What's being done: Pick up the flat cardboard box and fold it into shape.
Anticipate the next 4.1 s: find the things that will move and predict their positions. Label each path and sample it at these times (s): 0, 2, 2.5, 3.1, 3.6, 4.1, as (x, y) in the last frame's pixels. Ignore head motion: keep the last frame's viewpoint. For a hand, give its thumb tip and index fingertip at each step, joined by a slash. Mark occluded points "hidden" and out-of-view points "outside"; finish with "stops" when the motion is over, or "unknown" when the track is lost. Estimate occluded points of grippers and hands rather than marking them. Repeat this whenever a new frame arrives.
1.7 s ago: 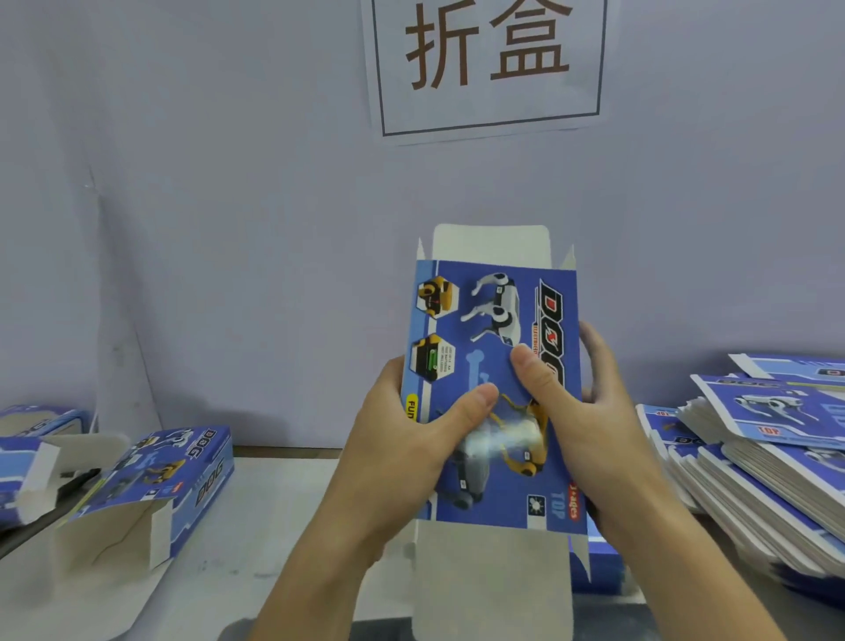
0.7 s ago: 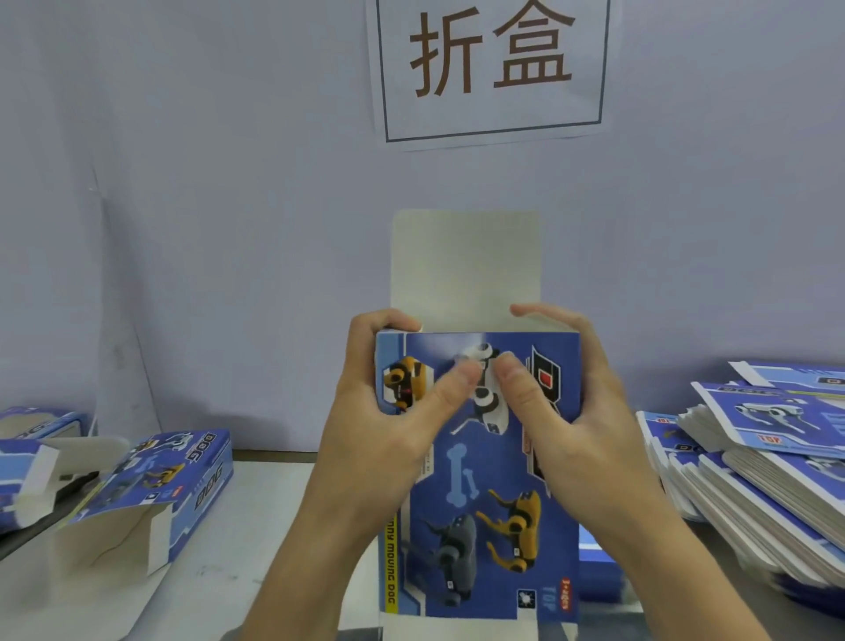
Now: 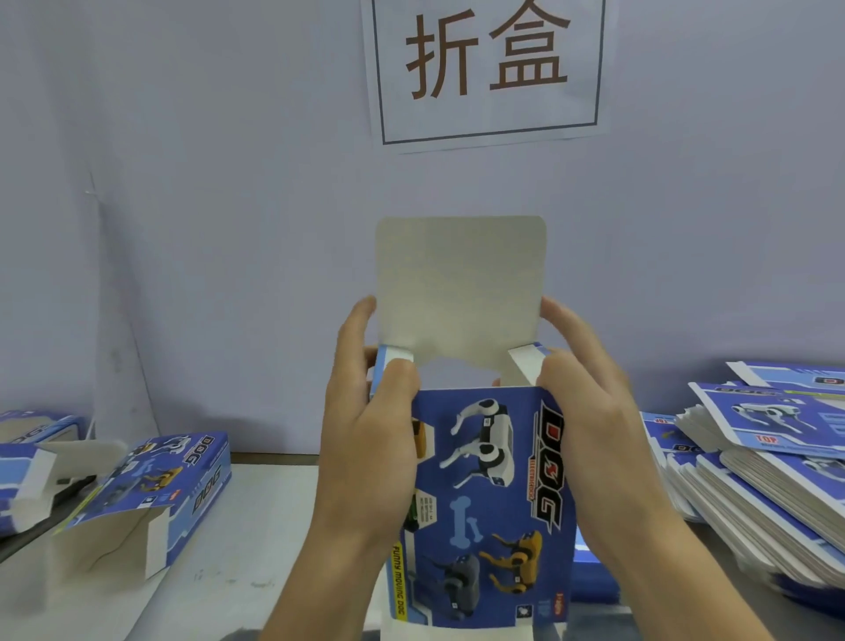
blue robot dog cardboard box: (478, 482) (541, 558) (551, 557) (522, 509) (469, 482) (458, 511)
left hand: (407, 356)/(395, 279) (436, 425)/(429, 397) (433, 424)/(426, 422) (329, 352)/(324, 358) (457, 363)/(426, 340) (382, 372)/(384, 326)

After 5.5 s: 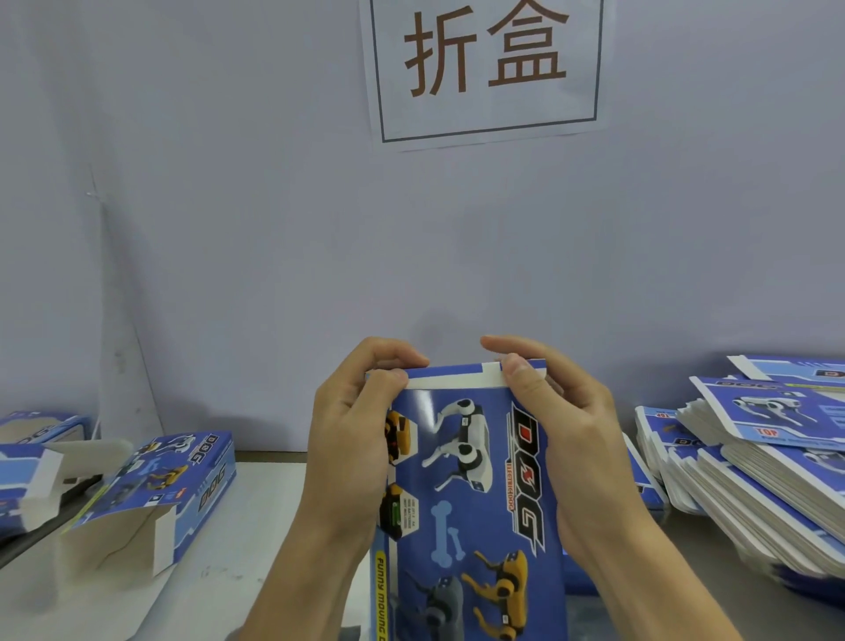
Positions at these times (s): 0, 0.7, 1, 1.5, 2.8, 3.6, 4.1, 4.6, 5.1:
blue robot dog cardboard box: (467, 509) (466, 521) (461, 520) (455, 521) (452, 465) (458, 519) (468, 532) (460, 532) (459, 534)
left hand: (395, 365)/(420, 372) (411, 368)/(424, 382) (455, 392)/(433, 379) (474, 402)/(443, 370) (378, 356)/(361, 342) (424, 388)/(412, 370) (402, 402)/(421, 387) (387, 385)/(406, 381) (369, 393)/(402, 419)
right hand: (515, 361)/(490, 351) (500, 383)/(485, 393) (506, 379)/(483, 377) (485, 373)/(484, 358) (494, 455)/(519, 342) (491, 401)/(465, 372) (509, 402)/(491, 411) (517, 391)/(488, 385) (545, 407)/(495, 421)

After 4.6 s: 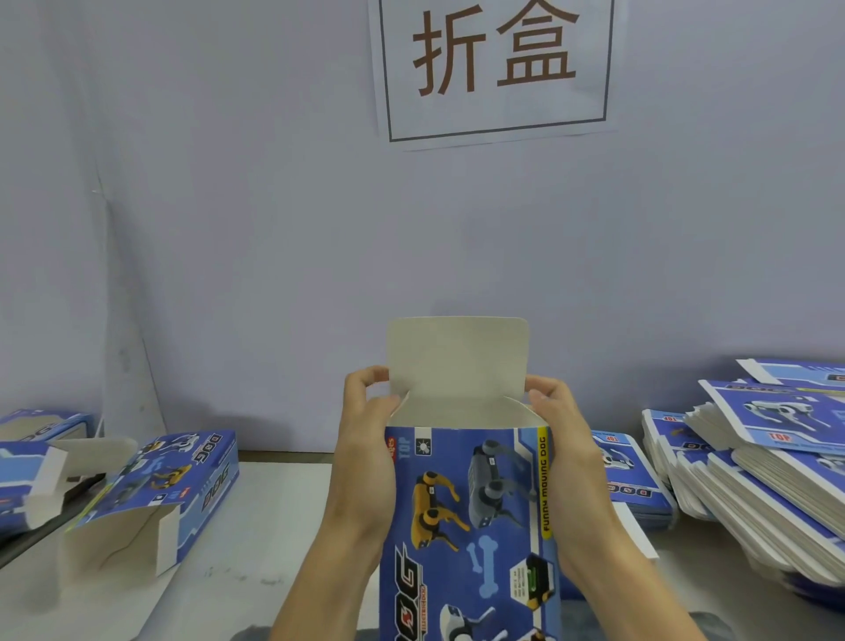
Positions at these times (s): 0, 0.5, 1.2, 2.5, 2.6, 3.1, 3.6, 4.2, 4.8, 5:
blue robot dog cardboard box: (470, 535) (471, 539) (547, 537) (515, 557) (513, 532) (483, 451) (130, 389) (123, 455) stops
blue robot dog cardboard box: (572, 533) (572, 533) (572, 533) (572, 533) (572, 533) (572, 533) (524, 526) (476, 469) (481, 382) (481, 389)
left hand: (395, 385)/(414, 381) (377, 393)/(410, 420) (403, 382)/(416, 378) (441, 411)/(448, 399) (439, 425)/(453, 448) (408, 502)/(409, 404) (425, 464)/(416, 436) (392, 416)/(390, 407) (412, 389)/(400, 359) (437, 408)/(399, 360)
right hand: (527, 392)/(497, 386) (556, 409)/(504, 423) (631, 384)/(498, 406) (523, 423)/(514, 394) (565, 397)/(569, 361) (734, 427)/(680, 386) (482, 552)/(476, 489) (503, 474)/(482, 467) (598, 328)/(576, 361) (561, 352)/(553, 341)

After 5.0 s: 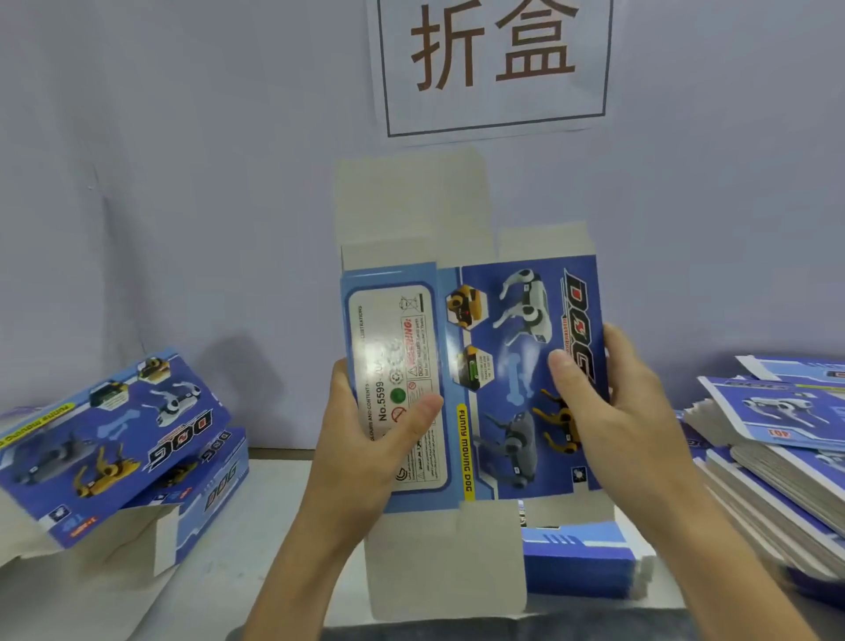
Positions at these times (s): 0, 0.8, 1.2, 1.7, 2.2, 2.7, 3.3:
blue robot dog cardboard box: (475, 383) (449, 375) (451, 397) (461, 432) (456, 454) (496, 478) (486, 500)
left hand: (434, 404)/(396, 357) (453, 388)/(378, 334) (471, 407)/(427, 353) (453, 365)/(429, 338) (452, 355)/(392, 280) (424, 313)/(438, 353) (394, 363)/(422, 318)
right hand: (559, 348)/(551, 337) (504, 375)/(513, 337) (477, 396)/(516, 299) (487, 391)/(547, 282) (470, 400)/(537, 279) (575, 322)/(520, 345) (540, 363)/(511, 327)

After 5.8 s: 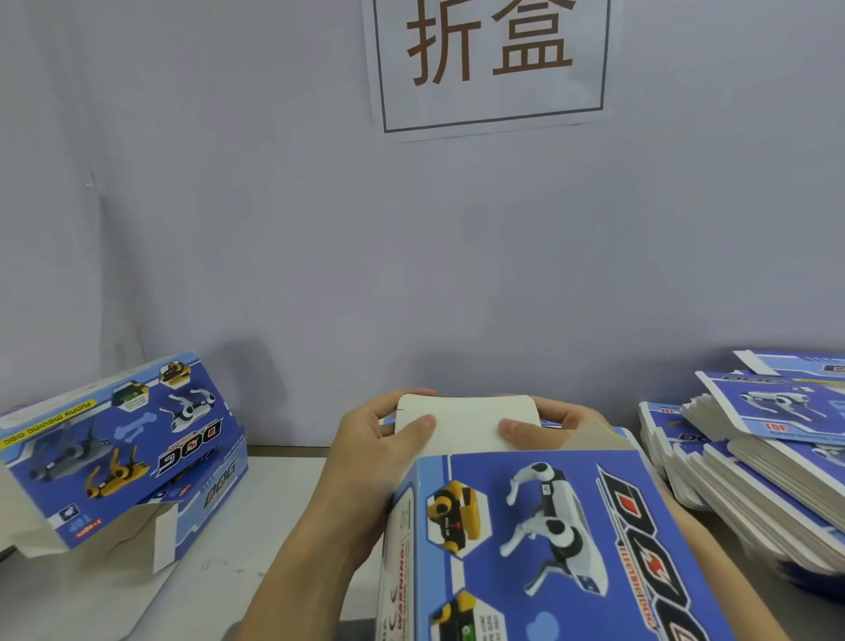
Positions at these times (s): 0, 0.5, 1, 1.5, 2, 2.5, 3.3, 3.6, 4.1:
blue robot dog cardboard box: (541, 555) (555, 553) (526, 500) (494, 438) (503, 472) (491, 494) (484, 490) (481, 491) (479, 496)
left hand: (431, 412)/(431, 402) (433, 407)/(438, 397) (460, 378)/(451, 352) (415, 323)/(414, 281) (446, 330)/(424, 355) (421, 364)/(423, 308) (421, 342)/(436, 340) (407, 356)/(429, 352) (406, 359)/(426, 354)

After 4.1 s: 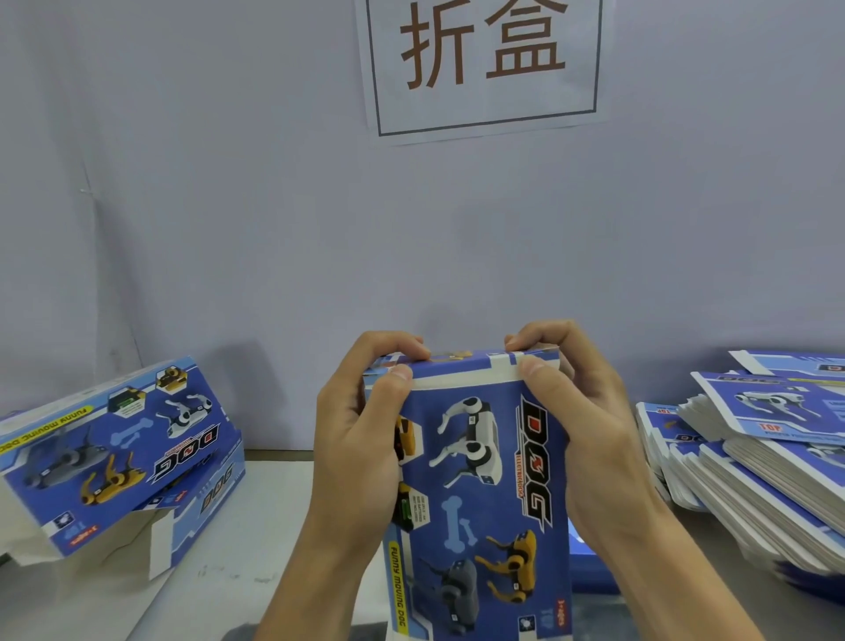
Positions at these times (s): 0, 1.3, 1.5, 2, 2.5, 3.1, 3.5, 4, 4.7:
blue robot dog cardboard box: (473, 500) (423, 425) (356, 367) (508, 331) (432, 453) (470, 492) (469, 499) (469, 522) (474, 533)
left hand: (400, 363)/(419, 358) (345, 338)/(343, 331) (224, 347)/(236, 359) (468, 392)/(448, 383) (373, 371)/(375, 355) (439, 372)/(418, 333) (447, 376)/(417, 330) (451, 392)/(411, 341) (405, 405)/(436, 407)
right hand: (534, 367)/(521, 356) (491, 353)/(505, 316) (458, 377)/(436, 389) (526, 354)/(549, 334) (465, 444)/(473, 367) (506, 387)/(526, 308) (526, 370)/(512, 320) (515, 390)/(490, 344) (510, 411)/(483, 421)

